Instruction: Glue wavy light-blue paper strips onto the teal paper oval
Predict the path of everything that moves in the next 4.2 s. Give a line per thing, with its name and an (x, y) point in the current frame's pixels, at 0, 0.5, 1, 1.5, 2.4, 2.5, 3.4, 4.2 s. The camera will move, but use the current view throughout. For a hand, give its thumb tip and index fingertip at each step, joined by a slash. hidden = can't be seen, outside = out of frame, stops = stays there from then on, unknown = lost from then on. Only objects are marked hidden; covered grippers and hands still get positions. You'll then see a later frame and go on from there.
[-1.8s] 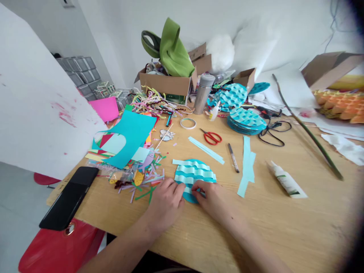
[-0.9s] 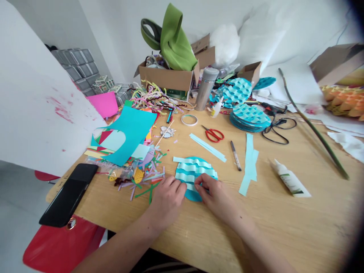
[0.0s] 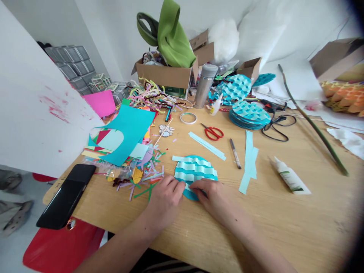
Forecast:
left hand: (180, 189)/(185, 189) (175, 191)/(184, 188) (178, 191)/(186, 188) (179, 200)/(189, 189) (180, 206)/(189, 191) (180, 206)/(189, 191) (181, 202)/(189, 188) (179, 206)/(190, 186)
right hand: (197, 188)/(188, 191) (196, 189)/(188, 192) (197, 189)/(188, 193) (201, 190)/(187, 191) (199, 187)/(189, 188) (200, 189)/(191, 187) (201, 184)/(197, 183) (205, 188)/(200, 185)

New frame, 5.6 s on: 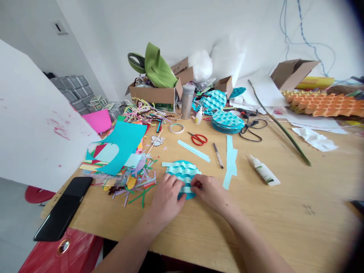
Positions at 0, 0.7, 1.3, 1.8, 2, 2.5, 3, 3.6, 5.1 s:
left hand: (183, 192)/(185, 189) (172, 195)/(181, 191) (172, 194)/(180, 193) (172, 194)/(180, 193) (172, 193)/(180, 192) (171, 192)/(178, 191) (170, 194)/(178, 192) (170, 193)/(178, 190) (180, 207)/(189, 198)

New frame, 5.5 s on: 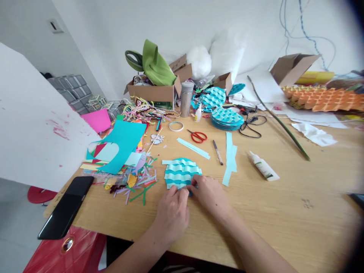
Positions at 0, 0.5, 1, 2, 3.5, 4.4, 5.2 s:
light-blue paper strip: (183, 186) (183, 186) (183, 187) (193, 186) (191, 186) (186, 185) (187, 186)
left hand: (180, 204)/(189, 196) (181, 204)/(190, 194) (183, 204)/(191, 199) (187, 190)/(191, 185) (181, 194)/(191, 188) (189, 198)/(197, 187) (188, 200)/(195, 190)
right hand: (191, 185)/(193, 188) (192, 182)/(194, 189) (192, 179)/(193, 184) (201, 183)/(197, 181) (201, 187)/(200, 187) (204, 185)/(201, 186) (205, 179)/(206, 183)

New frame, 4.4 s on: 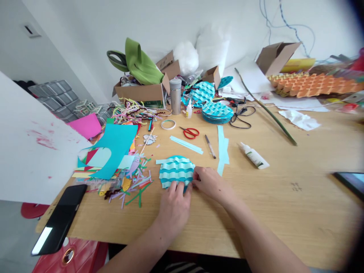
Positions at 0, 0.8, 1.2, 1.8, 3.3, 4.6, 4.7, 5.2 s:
left hand: (185, 195)/(192, 183) (183, 197)/(190, 186) (185, 196)/(192, 184) (183, 196)/(191, 184) (158, 209)/(164, 186) (153, 208)/(159, 184) (153, 205)/(158, 182) (153, 194)/(159, 175)
right hand: (198, 181)/(195, 182) (199, 175)/(200, 178) (202, 170)/(203, 176) (201, 169)/(203, 176) (196, 195)/(191, 185) (204, 190)/(199, 176) (203, 191)/(196, 176) (203, 192)/(195, 178)

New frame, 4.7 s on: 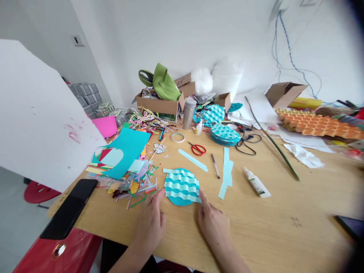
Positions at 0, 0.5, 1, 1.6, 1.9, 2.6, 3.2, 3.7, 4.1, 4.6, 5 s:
teal paper oval: (181, 187) (181, 187) (181, 187) (181, 187) (181, 187) (181, 187) (181, 187) (181, 187) (181, 187) (181, 186) (185, 177)
red-handled scissors: (197, 149) (197, 149) (197, 149) (197, 149) (197, 149) (197, 149) (195, 147) (193, 148) (195, 152) (186, 162) (204, 160)
left hand: (156, 212)/(165, 191) (157, 201)/(165, 183) (154, 198)/(163, 181) (157, 187)/(166, 175) (155, 182)/(164, 170) (160, 176)/(169, 165) (161, 172)/(168, 159) (158, 173)/(163, 156) (159, 165)/(158, 159) (148, 194)/(154, 196) (155, 184)/(154, 182)
right hand: (205, 207)/(199, 192) (204, 209)/(198, 193) (206, 200)/(201, 184) (203, 196)/(197, 184) (205, 192)/(196, 180) (202, 183)/(191, 176) (197, 152)/(196, 154) (192, 152)/(195, 148) (189, 157)/(195, 158) (182, 166)/(185, 166) (197, 166)/(199, 164)

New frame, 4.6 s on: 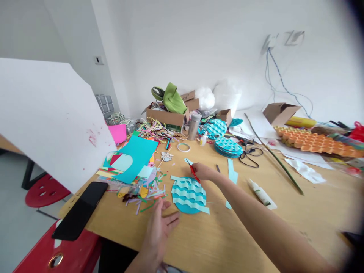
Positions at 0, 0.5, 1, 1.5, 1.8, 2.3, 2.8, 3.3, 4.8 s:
teal paper oval: (188, 195) (195, 185) (213, 174) (203, 178) (204, 179) (206, 178) (207, 181) (204, 197) (203, 178)
light-blue paper strip: (191, 205) (191, 197) (205, 180) (195, 184) (196, 184) (198, 183) (199, 187) (201, 209) (192, 179)
red-handled scissors: (193, 171) (213, 169) (240, 176) (231, 179) (231, 178) (232, 178) (232, 178) (226, 181) (230, 178)
left hand: (159, 199)/(165, 201) (167, 188)/(165, 187) (193, 169)/(195, 173) unknown
right hand: (190, 174)/(193, 175) (206, 174)/(208, 172) (229, 172)/(231, 172) (221, 174)/(222, 176) (221, 175)/(222, 176) (223, 174)/(223, 176) (223, 174)/(224, 177) (217, 181)/(218, 183) (221, 174)/(219, 180)

